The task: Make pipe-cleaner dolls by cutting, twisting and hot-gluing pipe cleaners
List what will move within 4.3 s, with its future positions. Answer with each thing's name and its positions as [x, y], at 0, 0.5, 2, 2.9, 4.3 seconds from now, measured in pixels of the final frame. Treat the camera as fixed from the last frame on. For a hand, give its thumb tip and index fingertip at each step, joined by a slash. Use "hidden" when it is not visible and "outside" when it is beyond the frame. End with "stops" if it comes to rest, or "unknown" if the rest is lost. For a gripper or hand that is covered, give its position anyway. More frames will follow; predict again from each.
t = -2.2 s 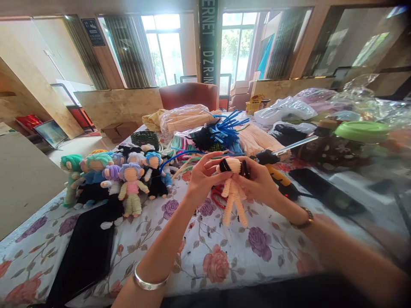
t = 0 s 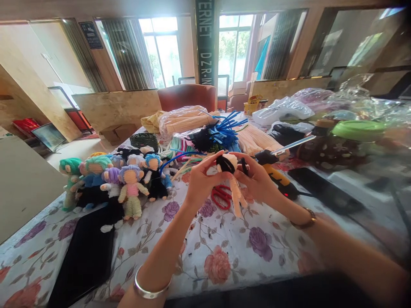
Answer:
peach pipe-cleaner doll with black hair: [232, 178] [228, 169] [215, 167] [222, 167] [220, 165]
black pipe cleaner piece: [243, 165] [248, 159] [240, 175] [236, 155] [237, 158]
left hand: [232, 176]/[224, 152] [229, 171]/[218, 152] [228, 171]/[217, 154] [216, 158]/[218, 153] [214, 157]/[218, 152]
right hand: [232, 170]/[228, 156] [239, 161]/[231, 158] [242, 158]/[244, 155] [256, 149]/[259, 148] [256, 151]/[263, 149]

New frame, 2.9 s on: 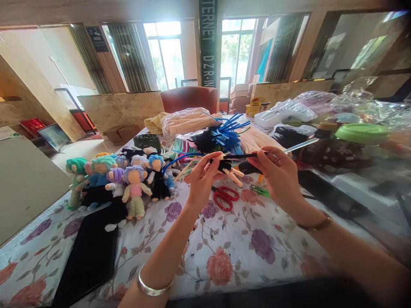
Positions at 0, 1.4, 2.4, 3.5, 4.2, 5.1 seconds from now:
black pipe cleaner piece: [239, 157] [241, 159] [240, 159] [250, 167] [255, 166] [254, 167]
left hand: [220, 159]/[221, 154] [217, 158]/[221, 153] [222, 161]/[222, 153] [222, 168]/[222, 157] [225, 169]/[220, 153] [223, 172]/[219, 154]
right hand: [259, 151]/[262, 150] [259, 153]/[266, 150] [253, 158]/[250, 155] [247, 167]/[248, 169] [245, 166]/[248, 168] [246, 168]/[246, 171]

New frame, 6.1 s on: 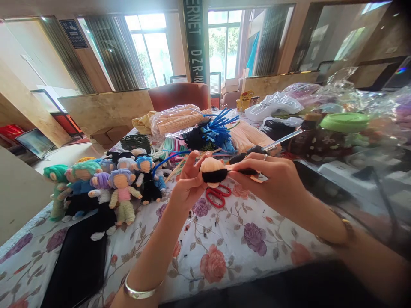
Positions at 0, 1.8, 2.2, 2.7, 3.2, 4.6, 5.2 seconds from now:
peach pipe-cleaner doll with black hair: [215, 172] [177, 179] stops
black pipe cleaner piece: [240, 171] [216, 173] [215, 175] [207, 171] [206, 171] [205, 166] [205, 165]
red-handled scissors: [216, 195] [216, 195] [216, 195] [216, 195] [216, 195] [219, 188] [219, 187]
right hand: [232, 171]/[233, 175] [218, 180]/[225, 188] [220, 176]/[221, 182] [213, 171]/[211, 172] [216, 167]/[211, 169] [207, 178]/[218, 192] [207, 177]/[217, 191]

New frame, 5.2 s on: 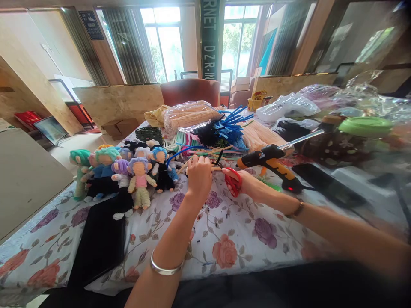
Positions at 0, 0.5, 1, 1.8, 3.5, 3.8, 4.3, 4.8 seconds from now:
left hand: [209, 162]/[209, 166] [209, 163]/[209, 165] [209, 163]/[208, 166] [211, 163]/[212, 167] [213, 162]/[215, 169] [211, 160]/[213, 163] [208, 161]/[212, 162] [213, 161]/[217, 163]
right hand: [221, 169]/[230, 184] [220, 170]/[231, 184] [217, 173]/[228, 185] [216, 177]/[231, 185] unknown

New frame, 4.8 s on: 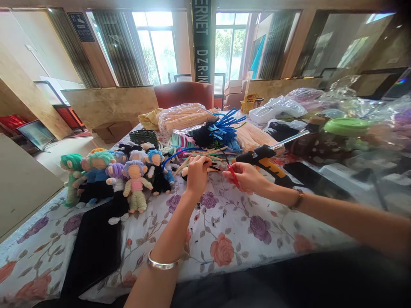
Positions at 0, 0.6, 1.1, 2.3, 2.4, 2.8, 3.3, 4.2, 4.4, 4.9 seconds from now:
black pipe cleaner piece: [215, 167] [219, 166] [219, 165] [213, 161] [213, 161] [214, 158] [217, 159] [220, 157] stops
left hand: [209, 162]/[213, 164] [218, 166]/[222, 164] [216, 161]/[214, 155] [212, 159]/[209, 154] [214, 158]/[210, 153] [215, 158]/[209, 152] [215, 157]/[212, 151] [221, 156]/[216, 149] stops
right hand: [222, 173]/[228, 176] [222, 167]/[227, 164] [224, 168]/[232, 166] unknown

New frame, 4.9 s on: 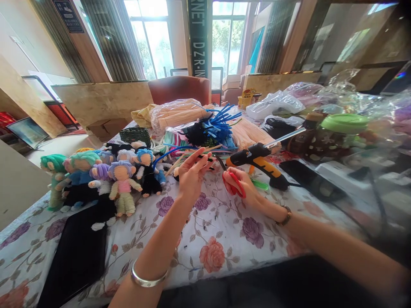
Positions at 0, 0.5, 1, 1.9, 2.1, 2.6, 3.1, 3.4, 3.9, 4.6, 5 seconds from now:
black pipe cleaner piece: [211, 157] [208, 166] [211, 168] [207, 163] stops
left hand: [208, 156]/[205, 149] [209, 155]/[210, 164] [212, 159]/[211, 167] [207, 157]/[199, 146] [204, 157]/[202, 153] [204, 157]/[207, 156] stops
right hand: [223, 173]/[229, 183] [218, 178]/[228, 170] [218, 179]/[228, 168] [216, 179]/[220, 185] [217, 177]/[222, 188] [216, 180]/[222, 189] [217, 180]/[226, 189] [217, 180]/[226, 189] [218, 181]/[229, 190] [218, 182]/[229, 191] [218, 181]/[225, 191]

